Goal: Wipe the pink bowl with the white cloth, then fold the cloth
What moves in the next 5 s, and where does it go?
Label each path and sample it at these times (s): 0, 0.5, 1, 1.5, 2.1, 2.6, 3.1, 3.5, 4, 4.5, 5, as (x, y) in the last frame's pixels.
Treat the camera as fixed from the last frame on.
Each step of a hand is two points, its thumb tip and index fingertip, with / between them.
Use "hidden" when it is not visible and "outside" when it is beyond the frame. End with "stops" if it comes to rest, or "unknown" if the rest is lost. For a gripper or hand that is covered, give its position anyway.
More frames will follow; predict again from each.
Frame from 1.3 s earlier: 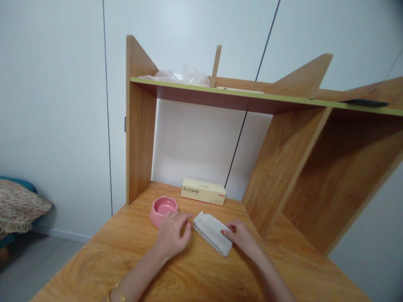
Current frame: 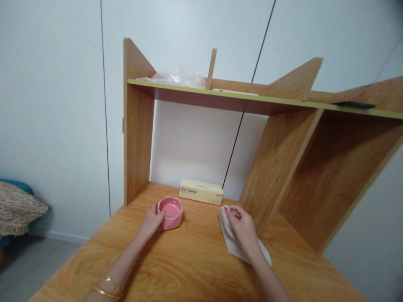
pink faceted bowl: hidden (190, 224) (192, 226) (194, 230) (197, 230) (195, 231) (200, 233) (199, 230) (202, 232) (203, 223) (202, 229)
white cloth: (236, 241) (240, 248) (229, 244) (214, 250) (218, 248) (220, 249) (222, 249) (222, 248) (218, 252) stops
right hand: (227, 209)/(225, 212) (209, 216)/(206, 214) (200, 225)/(193, 230) (208, 229)/(209, 239) (215, 235)/(211, 243) (207, 227)/(209, 217) (209, 231)/(207, 227) (212, 228)/(209, 230) (215, 230)/(214, 226) (213, 224)/(208, 227) (216, 229)/(213, 227)

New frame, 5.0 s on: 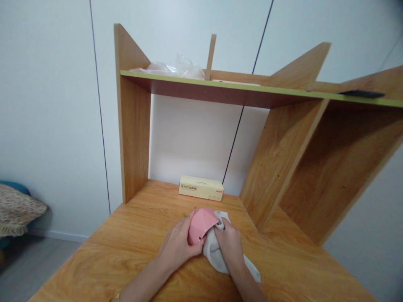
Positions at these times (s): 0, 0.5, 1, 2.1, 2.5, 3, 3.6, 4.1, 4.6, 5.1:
pink faceted bowl: (203, 226) (205, 218) (201, 222) (202, 222) (204, 226) (205, 218) (200, 223) (198, 227) (199, 228) (201, 225)
left hand: (200, 242)/(196, 210) (203, 235)/(189, 205) (200, 237)/(194, 212) (199, 238)/(194, 210) (199, 243)/(196, 207) (204, 240)/(199, 218) (199, 239)/(194, 222) (198, 241)/(195, 220) (198, 241)/(196, 222) (201, 239)/(193, 210)
right hand: (217, 225)/(214, 223) (217, 220)/(211, 226) (214, 221)/(212, 224) (215, 221)/(212, 225) (218, 227)/(214, 218) (216, 221)/(212, 222) (214, 223)/(213, 220) (212, 224)/(212, 215) (213, 227)/(210, 226) (217, 226)/(211, 220)

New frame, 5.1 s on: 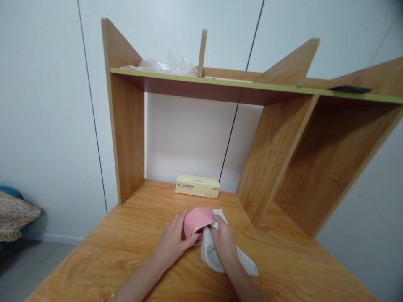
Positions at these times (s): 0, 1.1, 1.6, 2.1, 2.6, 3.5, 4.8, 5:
pink faceted bowl: (198, 222) (196, 222) (195, 221) (199, 220) (199, 217) (194, 225) (193, 232) (194, 232)
left hand: (197, 236)/(189, 208) (194, 231)/(188, 208) (194, 236)/(191, 210) (197, 236)/(187, 205) (195, 232)/(191, 214) (189, 230)/(189, 218) (190, 234)/(192, 222) (193, 235)/(192, 220)
right hand: (213, 223)/(208, 217) (210, 221)/(207, 218) (208, 220)/(206, 219) (212, 223)/(208, 218) (209, 218)/(206, 222) (211, 225)/(208, 210) (210, 226)/(211, 207) (209, 226)/(209, 216)

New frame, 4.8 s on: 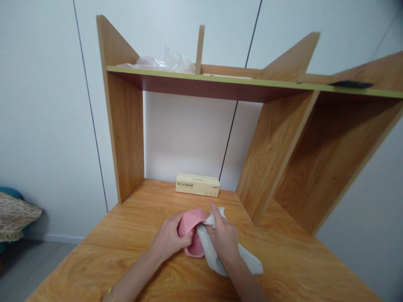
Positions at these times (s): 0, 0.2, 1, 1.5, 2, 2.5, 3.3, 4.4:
pink faceted bowl: (193, 231) (193, 231) (196, 223) (196, 227) (196, 230) (199, 221) (198, 223) (195, 227)
left hand: (190, 233)/(192, 221) (192, 234)/(192, 219) (194, 235)/(191, 215) (192, 234)/(191, 218) (195, 237)/(194, 217) (200, 236)/(191, 213) (198, 235)/(188, 208) (191, 232)/(190, 214)
right hand: (210, 225)/(210, 206) (209, 224)/(208, 215) (211, 220)/(210, 223) (210, 221)/(208, 214) (211, 222)/(212, 207) (215, 219)/(219, 205) (215, 222)/(219, 204) (212, 220)/(216, 203)

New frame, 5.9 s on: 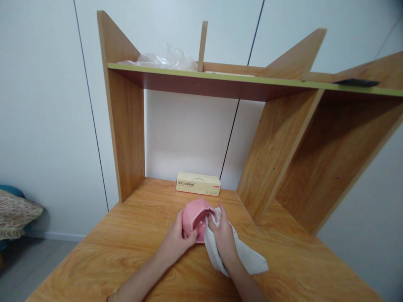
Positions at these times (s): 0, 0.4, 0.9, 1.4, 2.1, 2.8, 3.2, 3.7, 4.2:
pink faceted bowl: (197, 220) (198, 227) (203, 215) (196, 224) (196, 220) (202, 216) (198, 223) (192, 220) (186, 213)
left hand: (196, 230)/(190, 210) (197, 238)/(194, 211) (200, 234)/(188, 205) (193, 234)/(190, 208) (194, 230)/(186, 203) (198, 231)/(188, 205) (197, 237)/(192, 215) (185, 215)/(185, 224) (177, 207)/(181, 221)
right hand: (211, 216)/(219, 203) (213, 220)/(219, 200) (215, 215)/(221, 201) (213, 218)/(217, 202) (209, 219)/(214, 202) (215, 216)/(224, 201) (213, 218)/(224, 202) (224, 212)/(226, 205) (222, 230)/(221, 232)

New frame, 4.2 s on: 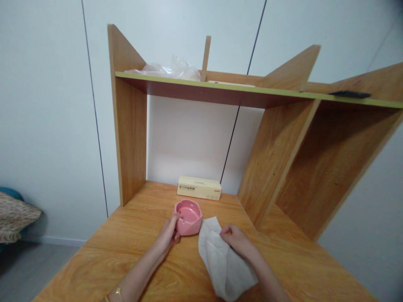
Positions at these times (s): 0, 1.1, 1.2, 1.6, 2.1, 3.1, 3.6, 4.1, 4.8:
pink faceted bowl: (188, 217) (231, 220) (234, 224) (236, 226) stops
white cloth: (224, 261) (214, 264) (214, 264) (214, 264) (214, 264) (209, 260) (184, 235) (185, 236) (181, 233)
left hand: (180, 211)/(183, 225) (186, 214)/(190, 223) (186, 215)/(190, 224) (188, 218)/(189, 226) (188, 219)/(190, 228) (184, 232)/(184, 235) (164, 214)/(164, 213) (176, 217)/(174, 219) (164, 215)/(169, 211)
right hand: (224, 235)/(222, 237) (245, 219)/(240, 219) (248, 222)/(243, 224) (249, 225)/(246, 226) (250, 224)/(248, 225) (221, 235)/(213, 233) (216, 234)/(212, 239) (213, 237)/(210, 239) (177, 242)/(178, 232)

